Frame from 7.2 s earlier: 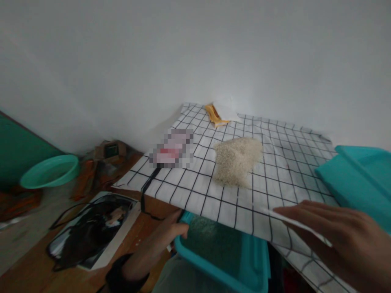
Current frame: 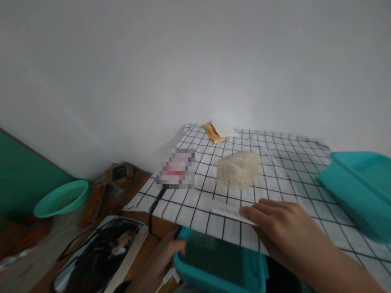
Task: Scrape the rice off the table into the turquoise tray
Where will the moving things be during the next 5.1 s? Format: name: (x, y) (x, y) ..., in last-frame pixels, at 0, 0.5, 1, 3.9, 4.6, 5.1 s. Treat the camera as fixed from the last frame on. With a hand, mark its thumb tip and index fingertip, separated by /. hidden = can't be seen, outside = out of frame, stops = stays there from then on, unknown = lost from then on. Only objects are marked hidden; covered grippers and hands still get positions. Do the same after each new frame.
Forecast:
white slotted plastic scraper: (237, 213) (231, 233) (240, 200) (281, 190) (276, 230) (297, 266)
turquoise tray with rice: (220, 260) (216, 262) (220, 261) hidden (244, 286) (243, 286)
right hand: (259, 222)/(243, 225) (253, 236)/(243, 242) (252, 206)/(247, 213) (287, 188)/(282, 191) (299, 243)/(299, 251) (339, 275)/(306, 260)

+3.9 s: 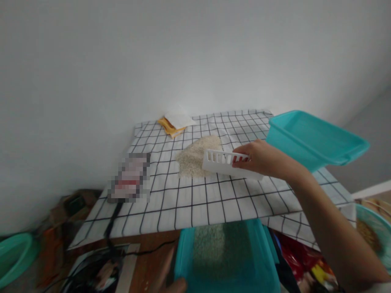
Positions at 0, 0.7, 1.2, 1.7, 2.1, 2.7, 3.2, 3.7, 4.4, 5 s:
white slotted plastic scraper: (233, 164) (233, 201) (243, 226) (242, 166) (239, 156) (238, 173) (229, 162) (228, 158) (231, 161) (230, 157)
right hand: (236, 162)/(234, 165) (250, 203)/(250, 211) (266, 220)/(251, 217) (251, 165)/(247, 157) (254, 158)/(251, 153) (254, 169)/(252, 168) (244, 161)/(239, 159) (243, 157)/(239, 156) (246, 157)/(241, 153) (246, 155)/(243, 152)

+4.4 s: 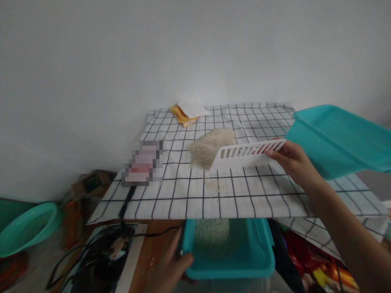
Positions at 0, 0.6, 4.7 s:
white slotted plastic scraper: (247, 155) (247, 151) (236, 143)
pile of white rice: (211, 147) (211, 148) (211, 158)
right hand: (265, 152)/(261, 147) (266, 150)/(261, 147) (254, 138)/(249, 136)

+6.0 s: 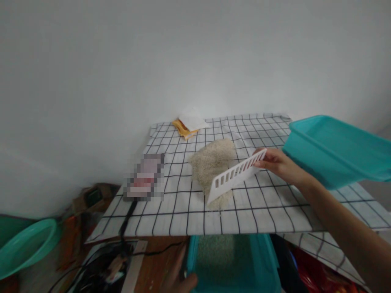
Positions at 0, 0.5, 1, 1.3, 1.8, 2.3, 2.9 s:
white slotted plastic scraper: (236, 175) (235, 174) (235, 167) (236, 162) (236, 155) (237, 150) (236, 146)
right hand: (253, 164)/(250, 163) (253, 163)/(250, 162) (253, 160)/(249, 159) (253, 157)/(248, 154) (254, 152)/(249, 150) (253, 148)/(249, 145) (252, 145)/(248, 145)

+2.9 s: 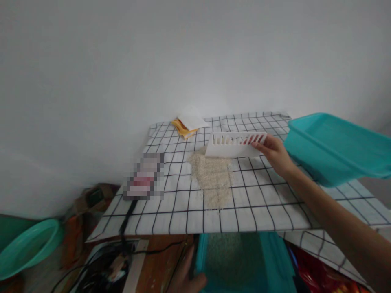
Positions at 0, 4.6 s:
white slotted plastic scraper: (235, 145) (237, 180)
pile of white rice: (213, 173) (219, 181)
right hand: (251, 143)/(248, 143) (254, 167)/(253, 167)

